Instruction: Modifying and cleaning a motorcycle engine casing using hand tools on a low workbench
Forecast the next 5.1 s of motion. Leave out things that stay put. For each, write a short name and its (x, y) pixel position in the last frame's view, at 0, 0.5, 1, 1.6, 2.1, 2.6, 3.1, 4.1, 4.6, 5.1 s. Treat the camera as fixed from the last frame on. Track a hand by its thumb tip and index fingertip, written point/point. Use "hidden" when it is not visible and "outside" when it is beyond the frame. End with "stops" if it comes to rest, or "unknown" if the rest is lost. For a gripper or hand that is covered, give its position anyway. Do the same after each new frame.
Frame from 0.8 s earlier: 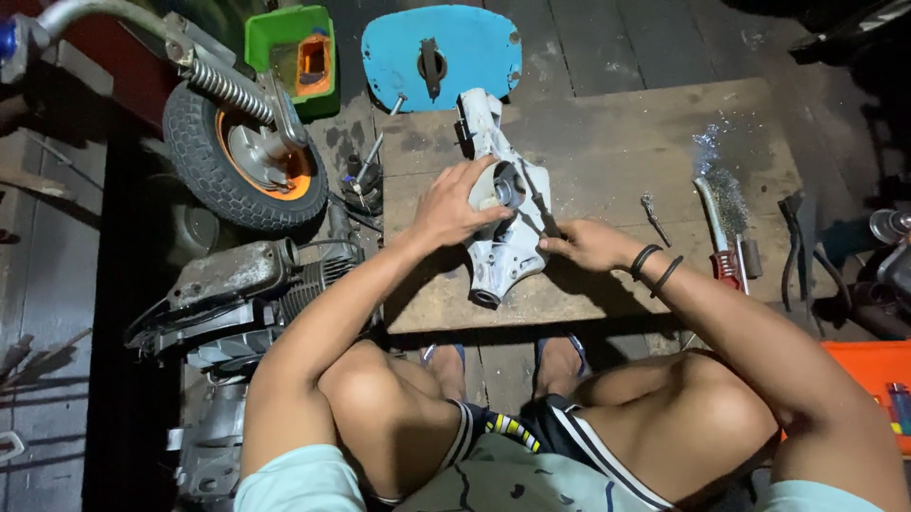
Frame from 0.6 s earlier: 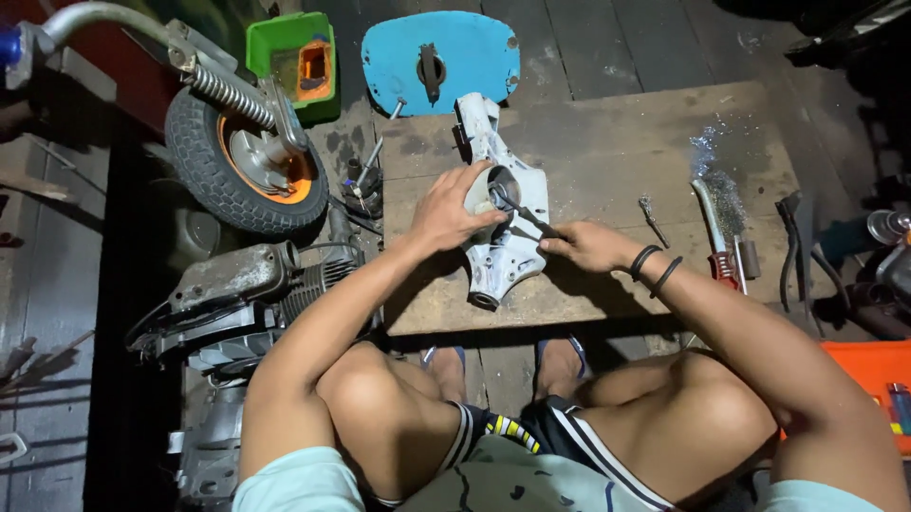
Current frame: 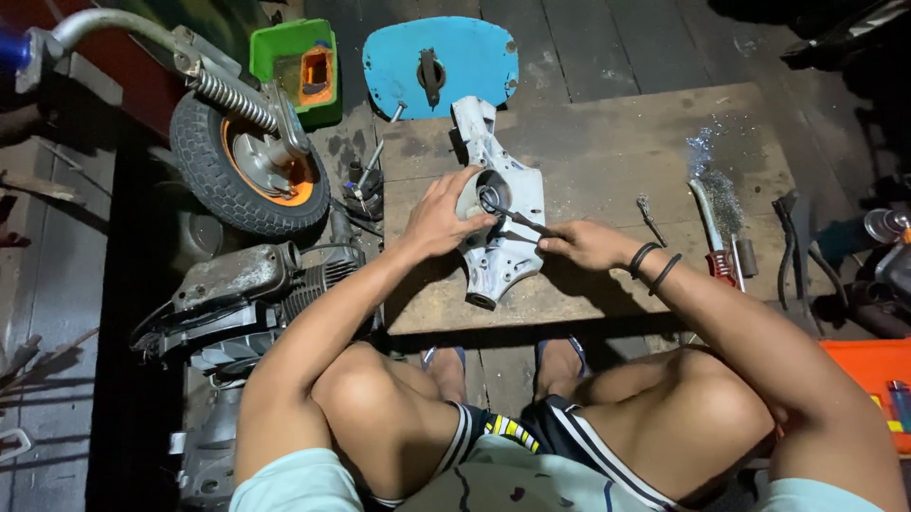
right hand: (543, 242)/(545, 249) (544, 244)/(550, 250) (544, 244)/(552, 251) (544, 245)/(553, 252) (546, 245)/(551, 247) (546, 245)/(553, 251) (553, 246)/(558, 250) stops

